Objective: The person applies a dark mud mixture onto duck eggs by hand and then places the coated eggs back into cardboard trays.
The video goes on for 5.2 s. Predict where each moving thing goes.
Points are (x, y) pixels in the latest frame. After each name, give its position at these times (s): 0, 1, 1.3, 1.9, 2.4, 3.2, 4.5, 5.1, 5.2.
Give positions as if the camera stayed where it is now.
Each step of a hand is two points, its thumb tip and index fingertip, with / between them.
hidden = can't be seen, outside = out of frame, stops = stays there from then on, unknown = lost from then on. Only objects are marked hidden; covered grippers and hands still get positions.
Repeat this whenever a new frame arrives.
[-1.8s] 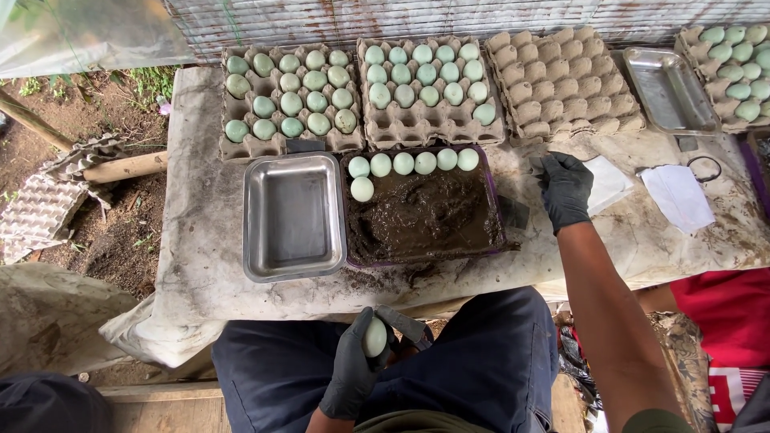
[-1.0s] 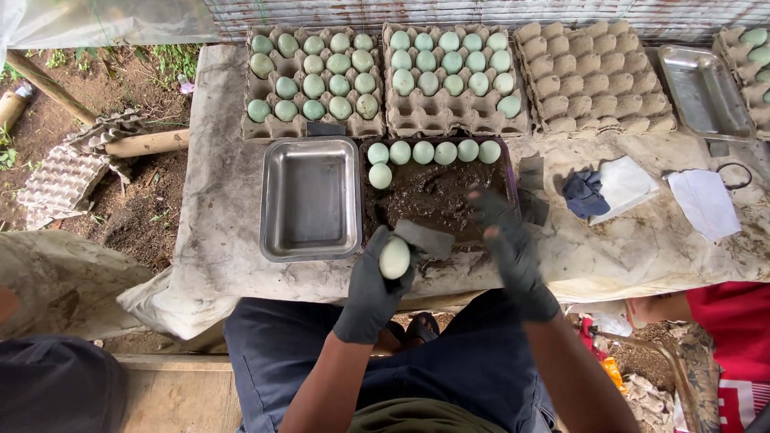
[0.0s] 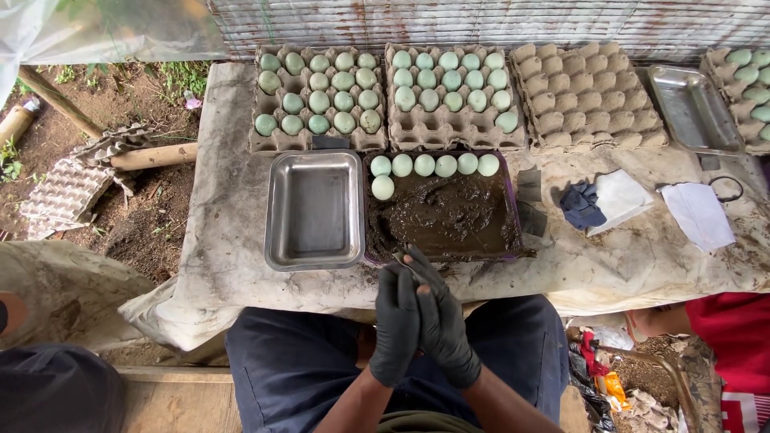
pale green duck egg: (407, 262) (402, 259) (403, 263) (379, 255) (401, 267) (386, 261) (393, 264) (420, 305) (423, 310)
dark gray sandpaper piece: (407, 265) (408, 246) (416, 252) (427, 292) (405, 244) (426, 244) (391, 287) (413, 269) (412, 270)
left hand: (405, 274)/(413, 277) (391, 239)/(400, 236) (386, 242)/(400, 245) (352, 234)/(378, 234) (381, 243)/(393, 247) (371, 238)/(391, 239) (383, 249)/(400, 254) (427, 279)/(428, 276) (432, 288)/(432, 293)
right hand: (421, 287)/(406, 260) (410, 284)/(415, 243) (409, 281)/(413, 249) (431, 317)/(415, 281) (415, 290)/(408, 245) (427, 264)/(419, 230) (399, 317)/(395, 279) (417, 265)/(417, 249) (424, 268)/(418, 251)

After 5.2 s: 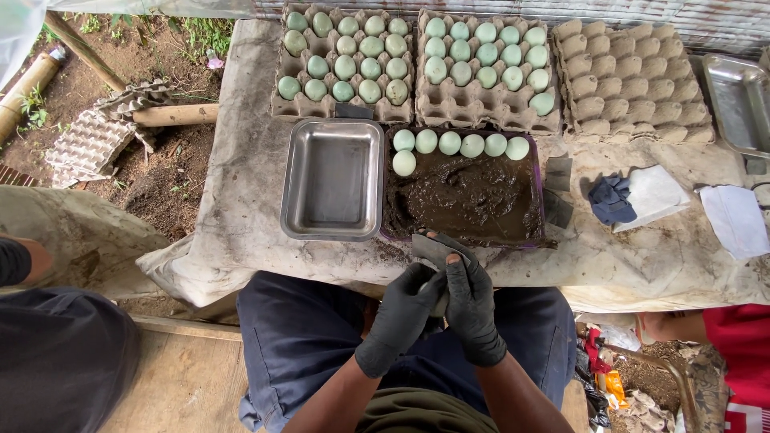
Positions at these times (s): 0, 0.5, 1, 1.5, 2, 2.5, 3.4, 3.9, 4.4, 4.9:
pale green duck egg: (436, 292) (418, 265) (399, 236) (406, 237) (412, 238) (414, 248) (413, 252) (417, 261) (441, 255) (418, 245)
dark gray sandpaper piece: (430, 251) (417, 266) (451, 259) (431, 254) (412, 269) (453, 247) (414, 232) (429, 233) (444, 235) (412, 264)
left hand: (447, 272)/(447, 277) (413, 263)/(425, 260) (376, 211)/(405, 220) (421, 246)/(426, 250) (399, 217)/(412, 223) (399, 215)/(417, 231) (400, 223)/(419, 233) (398, 226)/(411, 235) (429, 235)/(438, 232) (412, 236)/(425, 240)
right hand: (443, 251)/(437, 233) (426, 289)/(421, 256) (459, 284)/(457, 253) (430, 267)/(429, 232) (416, 289)/(415, 258) (464, 261)/(463, 235) (437, 284)/(420, 248) (427, 285)/(423, 240) (453, 258)/(452, 229) (416, 295)/(415, 265)

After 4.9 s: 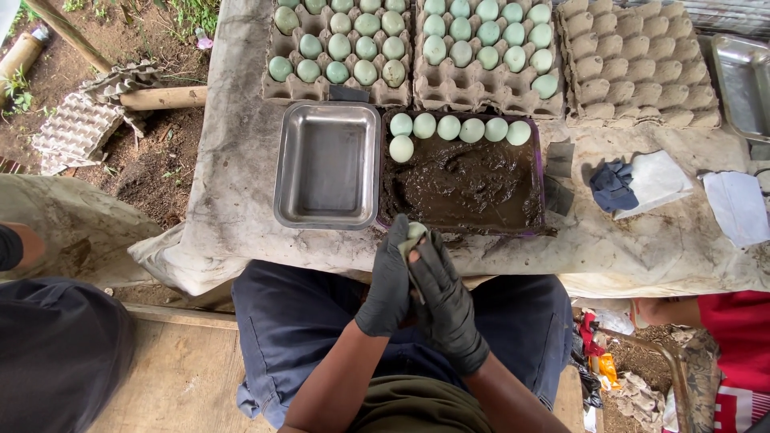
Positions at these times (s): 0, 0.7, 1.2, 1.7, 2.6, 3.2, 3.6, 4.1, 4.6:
pale green duck egg: (415, 232) (400, 233) (415, 238) (427, 251) (405, 228) (414, 250) (407, 243) (394, 241) (402, 243)
dark gray sandpaper piece: (409, 253) (405, 273) (425, 251) (421, 217) (434, 213) (443, 210) (416, 225) (430, 254) (453, 253)
left hand: (409, 223)/(422, 227) (390, 206)/(411, 215) (400, 204)/(408, 199) (413, 212)/(426, 215) (392, 218)/(405, 214) (396, 214)/(429, 224) (401, 217)/(416, 222) (371, 202)/(406, 219) (383, 207)/(416, 221)
right hand: (413, 284)/(412, 253) (417, 292)/(408, 266) (420, 270)/(426, 235) (440, 256)/(428, 216) (432, 274)/(414, 234) (459, 238)/(449, 198) (435, 262)/(420, 228) (451, 295)/(444, 264) (464, 282)/(469, 252)

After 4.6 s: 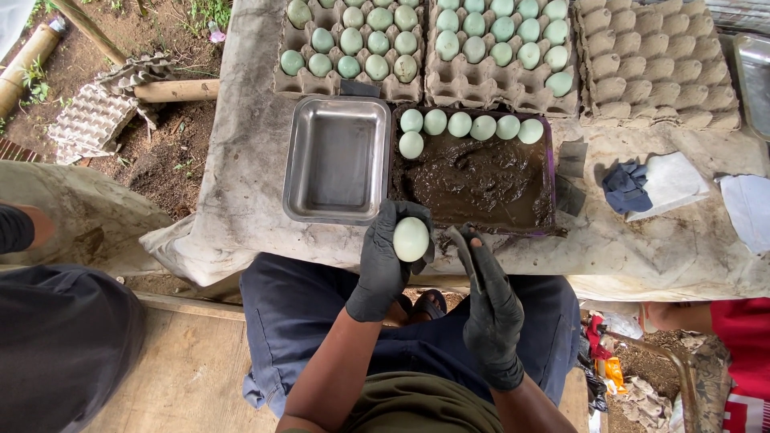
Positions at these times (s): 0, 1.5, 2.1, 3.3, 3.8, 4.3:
pale green duck egg: (410, 239) (425, 262) (438, 252) (421, 237) (417, 229) hidden
dark gray sandpaper piece: (462, 250) (430, 225) (440, 215) (447, 218) (419, 236) (418, 232)
left hand: (392, 203)/(425, 218) (444, 242)/(446, 249) (435, 219)/(440, 225) (412, 206)/(436, 214) (411, 211)/(425, 212) (406, 218)/(414, 218)
right hand: (472, 280)/(478, 250) (447, 240)/(445, 215) (446, 253)/(444, 219) (459, 256)/(450, 229) (418, 272)/(417, 240) (421, 266)/(418, 235)

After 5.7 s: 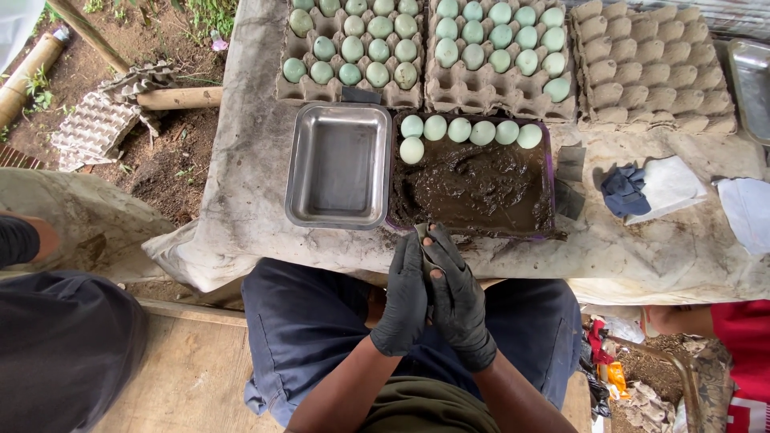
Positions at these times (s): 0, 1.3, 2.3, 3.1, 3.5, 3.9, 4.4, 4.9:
pale green duck egg: hidden hidden hidden (420, 233) (411, 230) (403, 230) (407, 237) (406, 244)
dark gray sandpaper piece: (422, 238) (439, 247) (429, 241) (444, 240) (412, 258) (447, 278) (424, 297) (430, 303)
left hand: (410, 236)/(423, 228) (435, 250)/(439, 251) (416, 236)/(440, 235) (416, 221)/(425, 213) (399, 217)/(413, 214) (394, 224)/(404, 208) (403, 254)/(405, 212) (401, 270)/(413, 216)
right hand: (432, 267)/(428, 239) (438, 257)/(433, 234) (433, 284)/(435, 254) (455, 256)/(452, 231) (426, 297)/(417, 272) (469, 290)/(458, 271) (444, 298)/(430, 287) (443, 301)/(438, 293)

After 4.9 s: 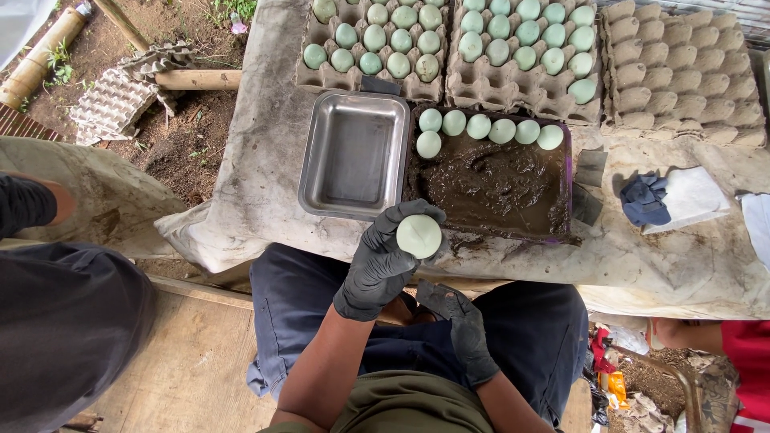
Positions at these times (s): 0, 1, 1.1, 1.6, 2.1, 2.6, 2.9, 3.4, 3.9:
pale green duck egg: (419, 236) (434, 245) (433, 246) (432, 242) (431, 240) (430, 237) (424, 226) (418, 218) (444, 226)
dark gray sandpaper piece: (434, 298) (440, 299) (440, 299) (439, 299) (438, 298) (437, 299) (437, 298) (433, 302) (493, 347)
left hand: (412, 261)/(427, 208) (441, 277)/(434, 225) (441, 277)/(434, 226) (440, 274)/(434, 221) (441, 270)/(436, 216) (440, 265)/(435, 213) (417, 238)/(423, 207) (399, 210)/(427, 203) (449, 241)/(443, 205)
right hand: (448, 297)/(444, 289) (450, 295)/(439, 287) (451, 294)/(441, 287) (451, 294)/(440, 287) (451, 295)/(441, 288) (449, 296)/(441, 289) (450, 295)/(440, 288) (448, 297)/(440, 287) (489, 312)/(472, 316)

